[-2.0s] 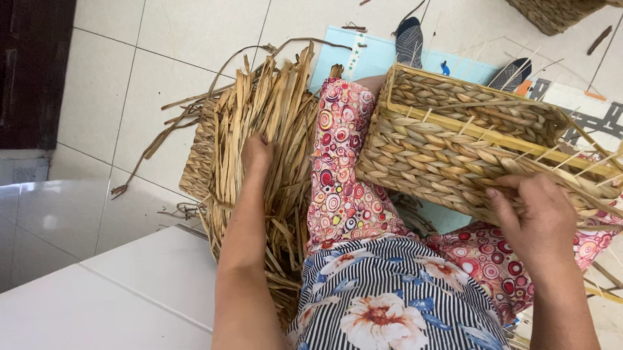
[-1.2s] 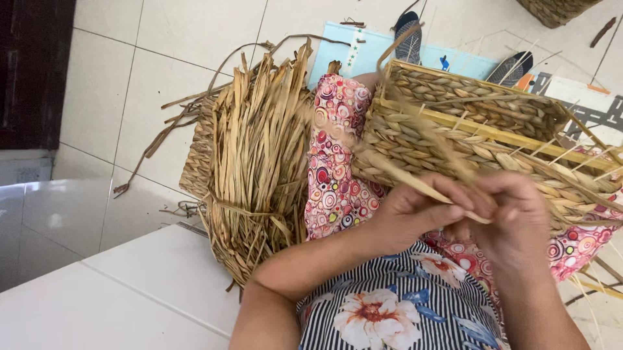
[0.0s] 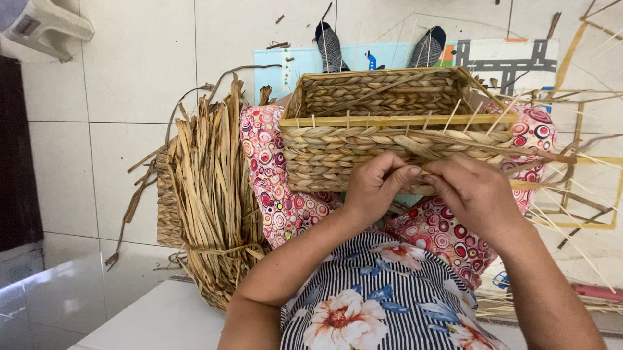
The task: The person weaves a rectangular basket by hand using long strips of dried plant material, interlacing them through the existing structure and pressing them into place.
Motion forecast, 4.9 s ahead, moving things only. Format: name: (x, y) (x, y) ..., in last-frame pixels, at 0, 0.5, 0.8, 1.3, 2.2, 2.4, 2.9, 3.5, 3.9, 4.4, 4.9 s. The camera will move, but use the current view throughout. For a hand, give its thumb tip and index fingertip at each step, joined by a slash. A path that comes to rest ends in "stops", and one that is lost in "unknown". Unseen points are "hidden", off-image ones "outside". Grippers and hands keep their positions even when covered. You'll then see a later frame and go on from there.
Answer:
rectangular woven basket: (397, 131) (394, 129) (392, 126) (398, 126) (395, 127) (391, 127) (390, 125) (390, 121) (391, 123) (386, 126) (386, 125)
long dried plant strip: (492, 170) (488, 145) (500, 153) (498, 148) (500, 133) (500, 147) (505, 154) (509, 131) (519, 99) (514, 126) (524, 133)
left hand: (415, 171)/(408, 177) (400, 138)/(402, 135) (404, 132)/(407, 127) (414, 124)/(419, 123) (414, 135)/(419, 128) (419, 131)/(425, 122) (423, 124)/(421, 121) (429, 134)/(431, 127) (426, 136)/(432, 124) (427, 137)/(439, 127) (446, 128)/(452, 122)
right hand: (431, 179)/(431, 167) (434, 139)/(441, 130) (414, 140)/(419, 131) (418, 172)/(429, 164) (442, 133)/(442, 124) (432, 148)/(435, 140) (483, 151)/(489, 148) (489, 139)/(498, 134) (462, 128)/(463, 100) (474, 146)/(481, 133) (523, 144)/(525, 138)

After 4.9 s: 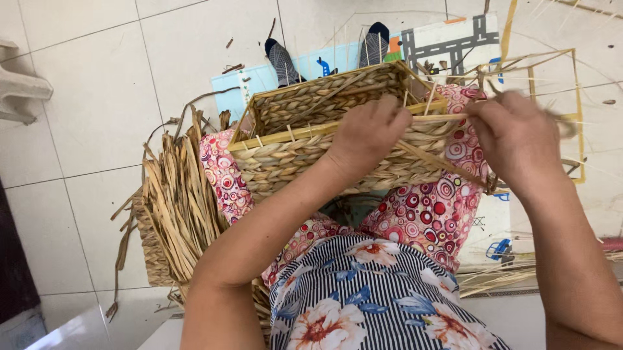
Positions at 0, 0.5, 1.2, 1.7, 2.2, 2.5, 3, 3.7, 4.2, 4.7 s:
long dried plant strip: (462, 117) (459, 116) (464, 68) (442, 156) (459, 126) (464, 105) (470, 106) (460, 128) (456, 131) (489, 104)
left hand: (391, 124)/(394, 118) (397, 130)/(401, 121) (394, 137)/(400, 128) (402, 127)/(403, 122) (419, 126)/(419, 120) (415, 121)/(417, 118) (411, 129)/(418, 114) (424, 115)/(424, 110) (437, 118)/(433, 111) (439, 120)/(433, 120)
right hand: (466, 126)/(466, 120) (449, 124)/(458, 116) (411, 142)/(411, 132) (440, 128)/(443, 118) (442, 150)/(451, 138) (462, 120)/(463, 114) (446, 118)/(437, 118) (464, 127)/(465, 126) (454, 144)/(466, 141) (446, 136)/(457, 135)

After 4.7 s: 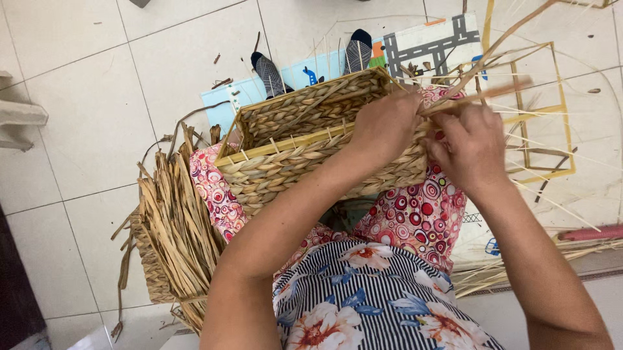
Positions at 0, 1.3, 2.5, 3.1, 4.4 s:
long dried plant strip: (467, 99) (459, 127) (444, 105) (459, 104) (489, 101)
left hand: (420, 118)/(414, 118) (413, 120)/(418, 108) (405, 124)/(410, 104) (417, 95)/(428, 73) (438, 109)/(441, 106)
right hand: (428, 134)/(438, 132) (426, 115)/(430, 108) (446, 102)/(444, 99) (473, 95)/(473, 96) (436, 150)/(441, 137)

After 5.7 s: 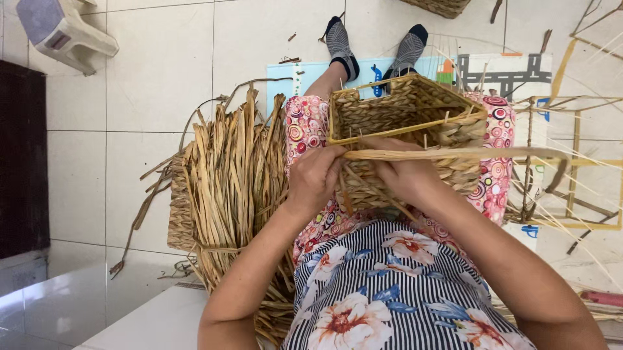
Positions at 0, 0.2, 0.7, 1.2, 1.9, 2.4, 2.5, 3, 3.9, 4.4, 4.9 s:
rectangular woven basket: (404, 144) (404, 142) (403, 140) (406, 140) (412, 140) (407, 139) (406, 138) (401, 141) (395, 140) stops
long dried plant strip: (448, 154) (423, 162) (448, 147) (435, 156) (460, 182) (451, 203) hidden hidden hidden hidden hidden
left hand: (341, 158)/(341, 151) (338, 156)/(339, 149) (357, 149)/(352, 148) (360, 154)/(364, 146) (369, 149)/(366, 143) (365, 150)/(366, 144) (364, 152)/(368, 145) (372, 151)/(365, 148) (258, 186)/(251, 188) (261, 186)/(257, 188) (259, 180)/(254, 186)
right hand: (374, 160)/(367, 143) (358, 163)/(356, 150) (388, 147)/(387, 137) (367, 193)/(381, 174) (382, 162)/(384, 154) (376, 172)/(379, 165) (387, 165)/(389, 155) (390, 158)/(397, 154) (381, 179)/(390, 179) (364, 199)/(370, 193) (360, 203)/(366, 198)

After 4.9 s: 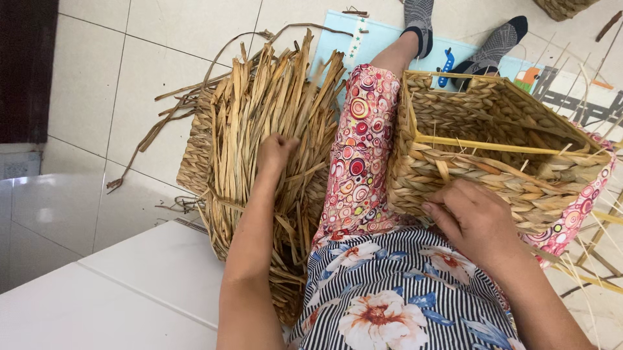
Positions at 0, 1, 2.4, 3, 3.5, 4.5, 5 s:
long dried plant strip: hidden hidden hidden (303, 111) (300, 110) (302, 106) (487, 164)
left hand: (292, 142)/(285, 147) (264, 135)/(262, 135) (303, 119)/(299, 120) (311, 131)/(303, 123) (290, 132)/(290, 131) (302, 124)/(308, 122) (325, 170)/(333, 162)
right hand: (426, 207)/(435, 204) (431, 206)/(439, 201) (424, 211)/(427, 203) (424, 209)/(430, 201) (426, 211)/(431, 202) (420, 204)/(415, 196) unknown

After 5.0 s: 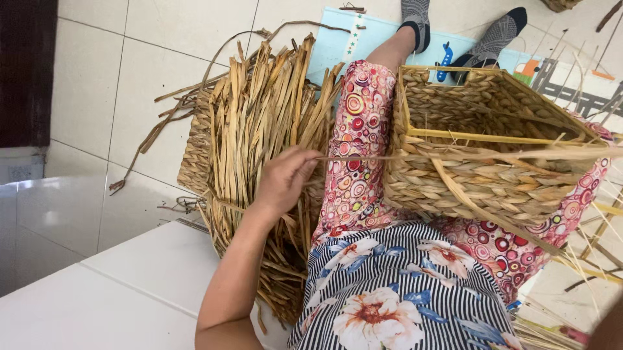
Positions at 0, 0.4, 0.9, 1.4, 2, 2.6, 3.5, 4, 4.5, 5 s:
long dried plant strip: (477, 156) (497, 162) (527, 171) (546, 185) (584, 144) (538, 161) (498, 210) (528, 196) (568, 231) (593, 210)
left hand: (319, 166)/(326, 158) (271, 139)/(275, 135) (443, 143)/(444, 136) (437, 138)/(432, 138) (446, 145)/(441, 136) (434, 160)/(444, 152) (432, 154)/(434, 149) (433, 156)/(433, 151) (424, 163)/(429, 158) (436, 147)/(443, 124)

